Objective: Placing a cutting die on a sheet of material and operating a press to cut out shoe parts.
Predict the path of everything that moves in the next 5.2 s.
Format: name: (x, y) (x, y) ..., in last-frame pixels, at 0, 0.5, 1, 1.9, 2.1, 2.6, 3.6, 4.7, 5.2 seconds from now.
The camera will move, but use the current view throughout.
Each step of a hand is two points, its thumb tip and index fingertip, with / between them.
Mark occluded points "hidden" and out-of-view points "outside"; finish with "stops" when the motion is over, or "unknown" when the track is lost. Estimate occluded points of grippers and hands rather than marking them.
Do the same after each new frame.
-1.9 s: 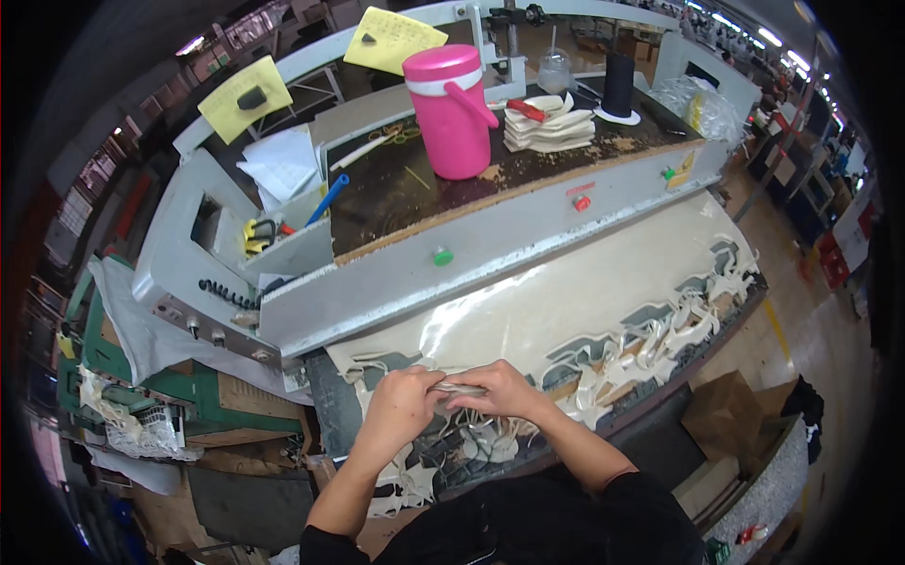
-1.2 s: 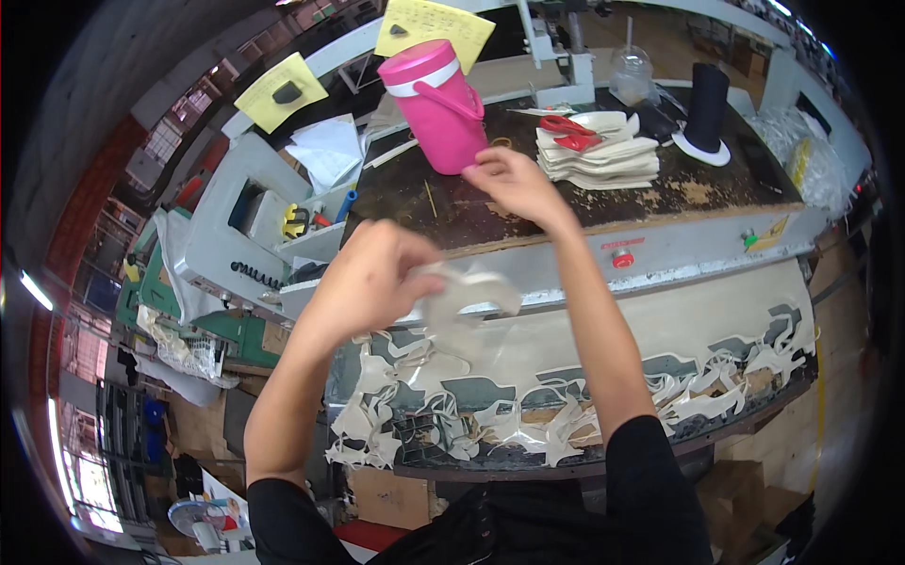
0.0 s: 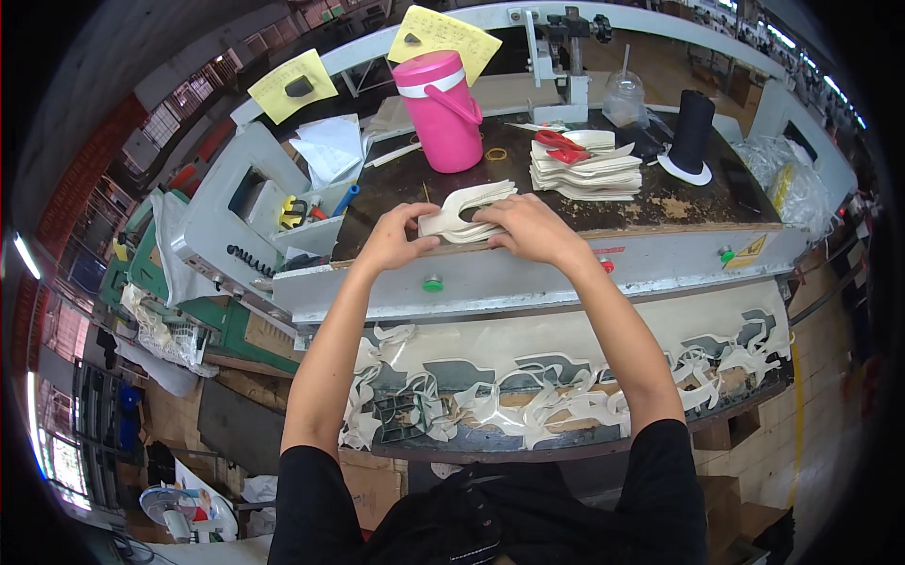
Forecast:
green metal cutting die: (402, 415) (402, 415) (402, 415) (402, 415) (402, 415) (402, 415) (404, 441) (441, 355) (441, 360)
large cream sheet with cut-outs: (566, 350) (566, 350) (566, 350) (514, 361) (496, 361) (520, 367) (535, 355) (553, 347) (553, 347)
dark sliding press table: (559, 381) (559, 381) (520, 397) (550, 386) stops
left hand: (437, 238)/(433, 210) (431, 328)/(424, 310) (456, 469)/(449, 453) (364, 373)/(354, 374) (341, 383)/(332, 384) (399, 384)/(392, 366) (422, 473)/(422, 431) (455, 372)/(432, 346) (443, 389)/(431, 370)
right hand: (493, 242)/(479, 216) (485, 340)/(487, 313) (483, 475)/(496, 458) (437, 377)/(438, 346) (410, 378)/(413, 341) (418, 394)/(409, 366) (413, 387)/(418, 351) (463, 360)/(478, 332) (455, 386)/(466, 346)

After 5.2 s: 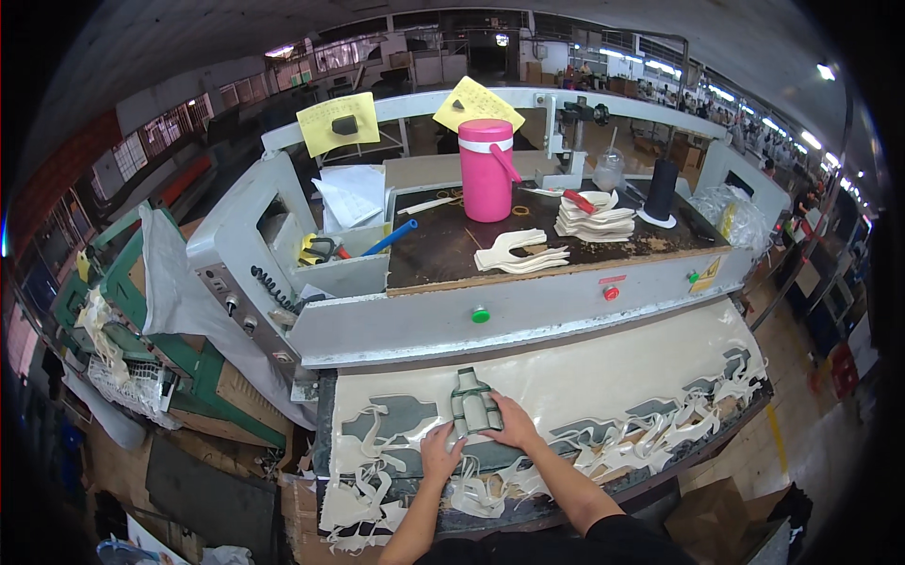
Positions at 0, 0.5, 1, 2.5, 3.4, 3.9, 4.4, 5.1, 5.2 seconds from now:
green metal cutting die: (474, 404) (474, 406) (485, 396) (485, 364) (469, 381) (472, 382) (472, 385) (481, 390) (481, 390)
pink insulated jug: (486, 171) (486, 171) (486, 171) (411, 193) (431, 189) stops
left hand: (465, 441)/(451, 423) (465, 443)/(450, 424) (437, 251)/(427, 232) (425, 157)/(389, 136) (671, 453)/(671, 417) (682, 491)/(669, 467) (454, 429)/(446, 389) (473, 418)/(453, 390) (478, 416)/(450, 393)
right hand: (479, 435)/(488, 394) (478, 433)/(489, 390) (475, 431)/(487, 390) (469, 407)/(471, 382) (487, 414)/(489, 387) (497, 414)/(499, 386) (492, 417)/(492, 392) (508, 401)/(512, 393) (507, 402)/(512, 391)

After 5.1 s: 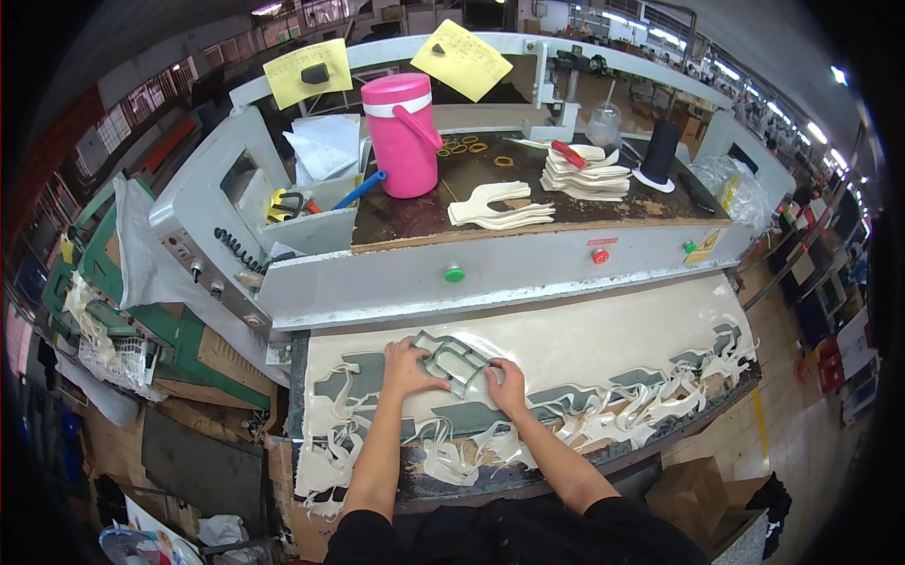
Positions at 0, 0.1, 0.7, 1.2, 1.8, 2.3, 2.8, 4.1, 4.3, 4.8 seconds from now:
green metal cutting die: (452, 362) (453, 361) (443, 369) (450, 377) (433, 373) (424, 374) (416, 367) (434, 361) stops
dark sliding press table: (537, 398) (537, 398) (537, 398) (537, 398) (537, 398) (537, 398) (537, 398) (514, 418) (524, 409) (518, 396)
left hand: (448, 388)/(428, 356) (453, 386)/(425, 359) (447, 396)/(411, 374) (446, 404)/(420, 386) (419, 399)/(399, 385) (418, 400)/(396, 385) (416, 402)/(396, 387) (410, 381)/(397, 368) (459, 347)/(447, 349) (470, 465)/(458, 453)
right hand: (486, 370)/(491, 361) (485, 372)/(491, 360) (487, 389)/(483, 368) (495, 398)/(493, 379) (470, 401)/(471, 383) (472, 403)/(469, 386) (476, 405)/(472, 388) (500, 459)/(503, 438) (498, 493)/(500, 478) (496, 486)/(497, 468)

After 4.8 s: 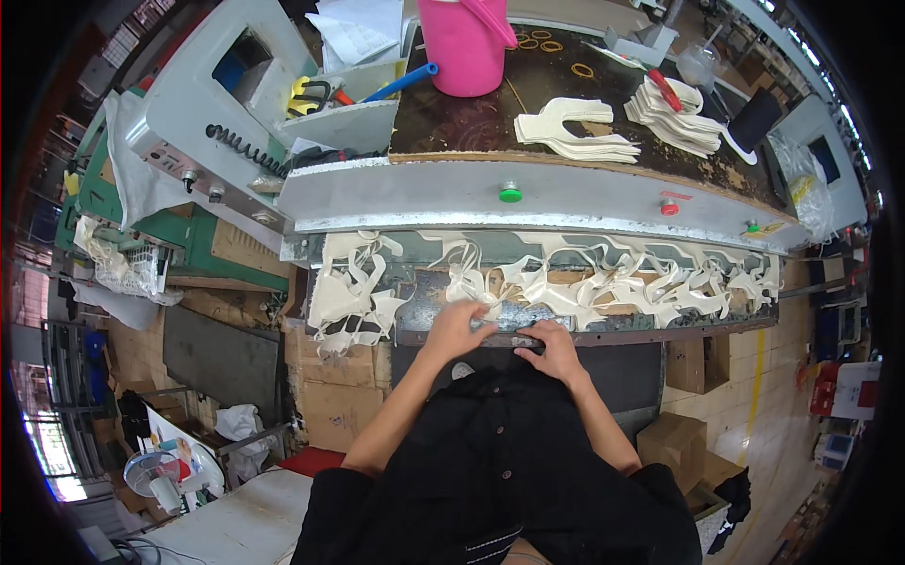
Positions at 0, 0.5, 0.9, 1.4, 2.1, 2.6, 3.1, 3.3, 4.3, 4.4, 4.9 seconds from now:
green metal cutting die: (478, 196) (478, 196) (478, 196) (477, 173) (499, 190) (511, 197) (509, 203) (506, 212) (493, 202) stops
dark sliding press table: (544, 268) (547, 265) (547, 261) (531, 283) stops
cream U-shaped shoe part: hidden hidden hidden hidden (497, 217) (450, 245) (406, 217) (383, 212) (458, 268) stops
left hand: (496, 325)/(485, 312) (484, 336)/(479, 317) (489, 322)/(484, 309) (496, 239)/(487, 222) (489, 198)/(486, 209) (456, 251)/(446, 248) (408, 213)/(407, 220) (384, 207)/(386, 207) (469, 255)/(461, 243) stops
right hand: (519, 353)/(522, 334) (534, 336)/(539, 316) (539, 332)/(544, 319) (520, 242)/(519, 236) (524, 241)/(527, 212) (538, 230)/(544, 209) (536, 237)/(540, 212) (533, 247)/(536, 218) (525, 241)/(529, 214) stops

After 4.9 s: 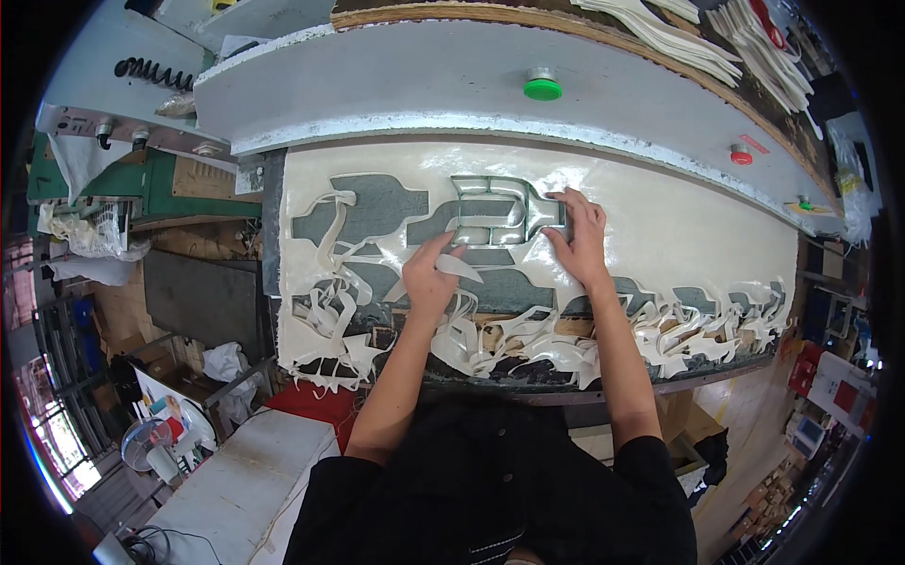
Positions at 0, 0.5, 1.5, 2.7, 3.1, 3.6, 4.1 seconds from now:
green metal cutting die: (503, 210) (506, 211) hidden (501, 203) (493, 221) (474, 256) (573, 248)
dark sliding press table: (534, 292) (534, 292) (543, 270) (537, 284) stops
cream U-shaped shoe part: (445, 266) (449, 265) (437, 364) (429, 267) (429, 285) (428, 288) (394, 309)
left hand: (462, 249)/(451, 233) (464, 248)/(454, 232) (448, 369)/(446, 344) (444, 284)/(435, 261) (440, 292)/(426, 254) (436, 297)/(426, 259) (408, 319)/(379, 280)
right hand: (545, 230)/(556, 196) (547, 229)/(560, 196) (498, 320)/(514, 305) (537, 270)/(546, 247) (547, 241)/(539, 203) (549, 271)/(526, 234) (592, 285)/(603, 265)

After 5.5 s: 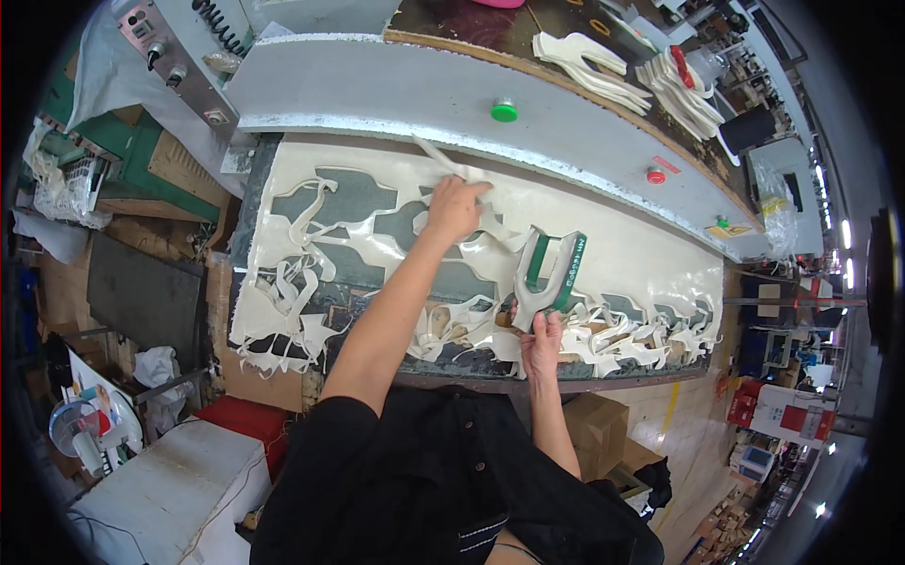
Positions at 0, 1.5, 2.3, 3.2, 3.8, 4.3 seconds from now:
green metal cutting die: (547, 278) (547, 306) (505, 308) (503, 313) (515, 324) (570, 330)
cream U-shaped shoe part: (455, 172) (455, 208) (435, 221) (450, 304) (441, 247) (366, 172)
cream U-shaped shoe part: (534, 294) (534, 326) (491, 321) (495, 317) (486, 283) (446, 209)
left hand: (479, 205)/(488, 193) (437, 240)/(449, 238) (448, 222)/(438, 224) (481, 356)/(482, 332) (459, 265)/(459, 254) (402, 194)/(386, 186)
right hand: (539, 312)/(534, 297) (542, 343)/(531, 322) (511, 339)/(495, 330) (493, 351)/(477, 333) (532, 366)/(513, 361) (569, 375)/(570, 364)

